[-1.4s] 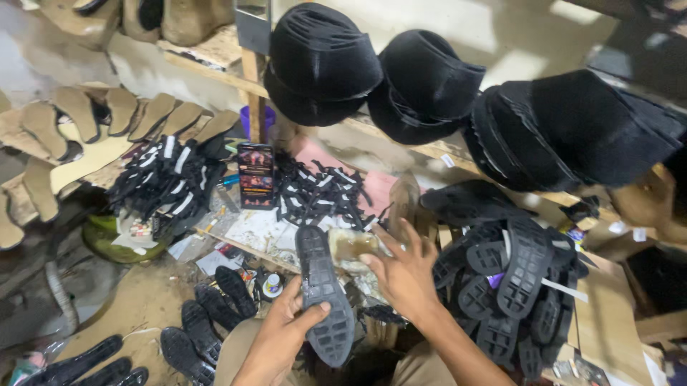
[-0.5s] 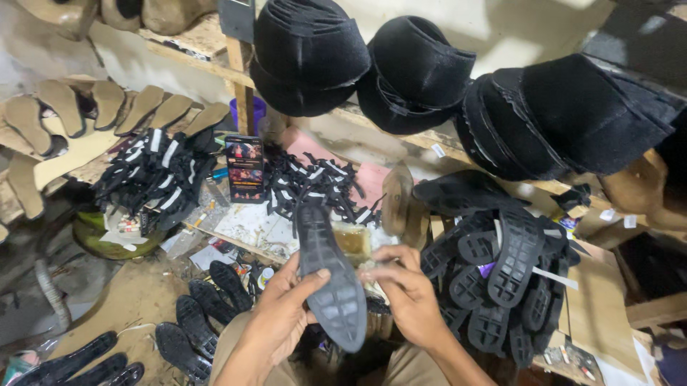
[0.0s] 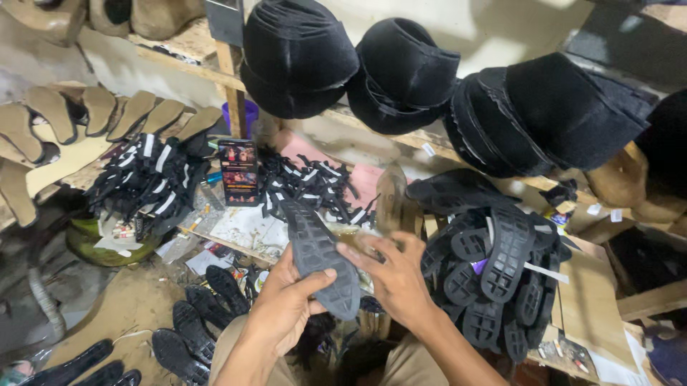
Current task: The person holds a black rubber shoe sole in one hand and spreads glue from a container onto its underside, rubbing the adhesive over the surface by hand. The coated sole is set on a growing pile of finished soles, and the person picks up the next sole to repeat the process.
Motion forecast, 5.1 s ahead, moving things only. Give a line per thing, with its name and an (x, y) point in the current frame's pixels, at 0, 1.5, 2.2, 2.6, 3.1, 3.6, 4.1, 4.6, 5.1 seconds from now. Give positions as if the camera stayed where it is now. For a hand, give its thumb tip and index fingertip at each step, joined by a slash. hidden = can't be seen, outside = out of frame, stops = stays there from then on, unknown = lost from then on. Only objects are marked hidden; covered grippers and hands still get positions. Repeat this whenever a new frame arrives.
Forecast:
black rubber shoe sole: (320, 258) (287, 248) (339, 285) (341, 268) (330, 277) (301, 287) (332, 294) (331, 295) (323, 292)
left hand: (331, 274)/(325, 243) (286, 224)/(278, 201) (343, 255)/(348, 233) (338, 244)/(342, 228) (330, 257)/(328, 228) (305, 284)/(302, 259) (336, 296)/(330, 248) (331, 289)/(321, 241) (277, 255)/(328, 250)
right hand: (376, 268)/(342, 249) (351, 253)/(352, 245) (382, 258)/(353, 233) (354, 260)/(365, 213) (397, 274)/(352, 258) (343, 262)/(340, 250) (384, 263)/(340, 241) (391, 278)/(338, 268) (386, 300)/(327, 274)

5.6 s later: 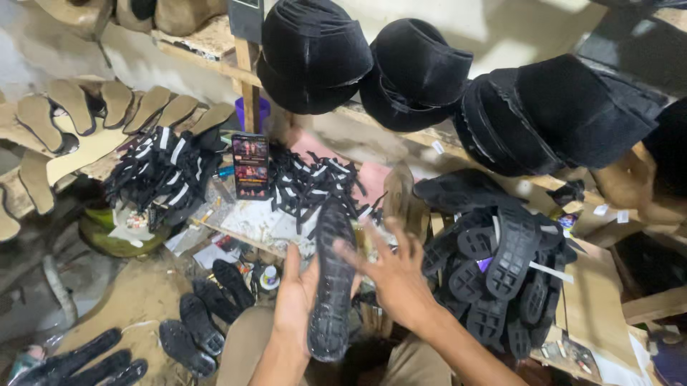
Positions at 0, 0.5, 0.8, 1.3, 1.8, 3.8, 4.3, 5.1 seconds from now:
black rubber shoe sole: (333, 281) (321, 283) (311, 290) (228, 282) (249, 289) outside outside hidden
left hand: (289, 248)/(338, 240) (279, 246)/(328, 233) (269, 243)/(324, 232) (219, 286)/(230, 264) (246, 315)/(243, 265) outside outside (226, 299)/(213, 285)
right hand: (390, 281)/(333, 251) (348, 321)/(302, 333) (355, 270)/(308, 251) (353, 285)/(343, 247) (391, 274)/(401, 236) unknown

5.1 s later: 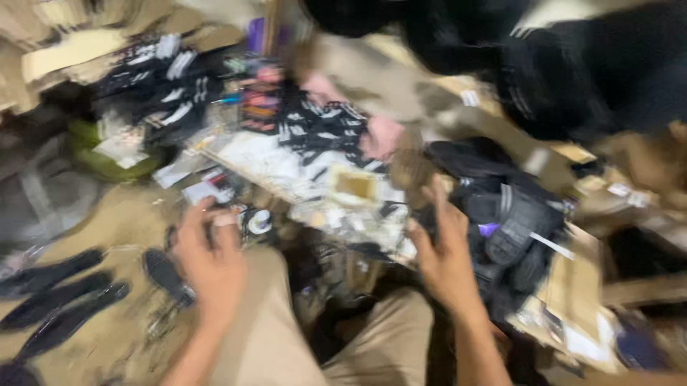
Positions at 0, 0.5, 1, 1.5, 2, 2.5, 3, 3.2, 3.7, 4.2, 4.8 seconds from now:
black rubber shoe sole: (513, 225) (512, 223) (479, 222) (379, 212) (355, 224) (340, 218) (304, 222) (307, 210) (316, 201) (339, 187) (323, 171)
left hand: (225, 225)/(212, 209) (482, 207)/(470, 192) (490, 211)/(488, 205) (382, 238)/(365, 190) (348, 257)/(346, 205) (335, 251)/(333, 208) (301, 228)/(302, 211) (302, 218)/(302, 204) (311, 207)/(309, 190) (329, 197)/(332, 180) (328, 182)/(308, 165)
right hand: (413, 229)/(439, 180) (481, 250)/(536, 210) (491, 267)/(544, 240) (448, 231)/(485, 195) (390, 217)/(411, 172) (380, 206)/(403, 159) (365, 195)/(363, 183) (361, 203)/(363, 186) (368, 210)/(369, 196) (370, 221)/(356, 187) (376, 233)/(362, 206)

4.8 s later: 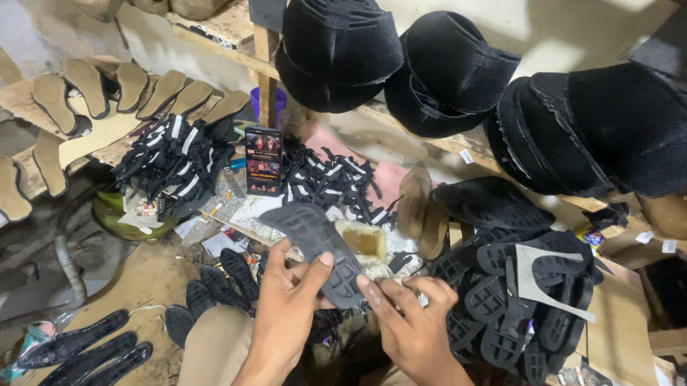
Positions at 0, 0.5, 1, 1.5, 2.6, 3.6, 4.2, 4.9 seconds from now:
black rubber shoe sole: (318, 250) (284, 245) (333, 252) (329, 297) (316, 308) (327, 310) (321, 294) (335, 291)
left hand: (325, 257)/(307, 235) (326, 265)/(282, 245) (312, 252)/(290, 210) (325, 284)/(322, 262) (317, 307)/(314, 271) (326, 306)/(328, 269) (325, 310)/(321, 266) (340, 299)/(341, 263)
right hand: (380, 305)/(361, 281) (374, 316)/(342, 288) (385, 282)/(414, 236) (353, 310)/(368, 248) (376, 265)/(375, 255) (385, 291)/(350, 275) (374, 264)/(371, 262) (382, 293)/(361, 284)

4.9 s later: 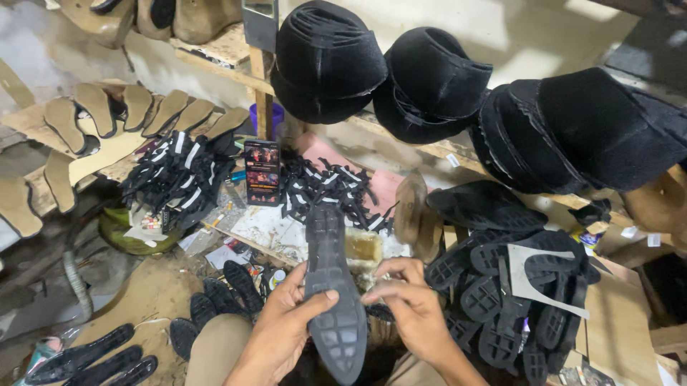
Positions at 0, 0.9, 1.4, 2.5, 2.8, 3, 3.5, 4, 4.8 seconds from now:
black rubber shoe sole: (332, 293) (327, 260) (305, 239) (338, 294) (347, 269) (339, 292) (307, 289) (323, 307) (317, 304)
left hand: (336, 300)/(337, 266) (344, 284)/(331, 247) (331, 268)/(303, 232) (339, 260)/(342, 231) (348, 269)/(353, 245) (343, 286)/(346, 249) (311, 275)/(304, 250) (321, 309)/(313, 264) (312, 286)/(302, 258)
right hand: (378, 294)/(356, 286) (398, 300)/(366, 273) (373, 330)/(342, 302) (398, 277)/(367, 262) (366, 278)/(378, 232) (388, 268)/(372, 233) (384, 291)/(353, 268) (367, 281)/(363, 274) (376, 305)/(333, 289)

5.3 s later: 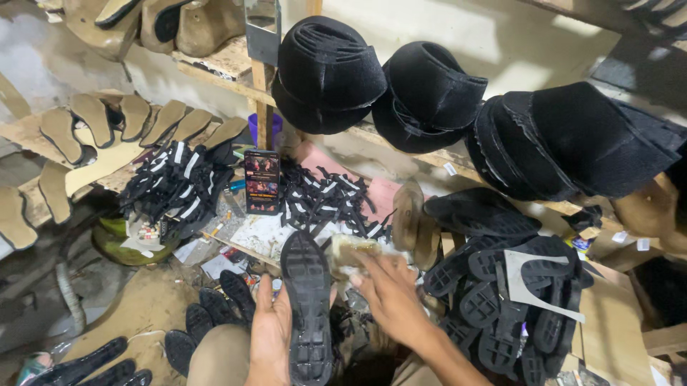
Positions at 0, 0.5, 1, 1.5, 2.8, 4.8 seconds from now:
black rubber shoe sole: (308, 307) (315, 308) (332, 305) (331, 306) (343, 285) hidden
left hand: (266, 277)/(313, 260) (271, 274)/(323, 259) (284, 265)/(335, 252) (287, 261)/(339, 247) (315, 279)/(344, 269) outside
right hand: (357, 284)/(357, 253) (364, 292)/(350, 268) (375, 333)/(323, 333) (358, 327)/(316, 318) (393, 346)/(398, 302) (382, 323)/(375, 281)

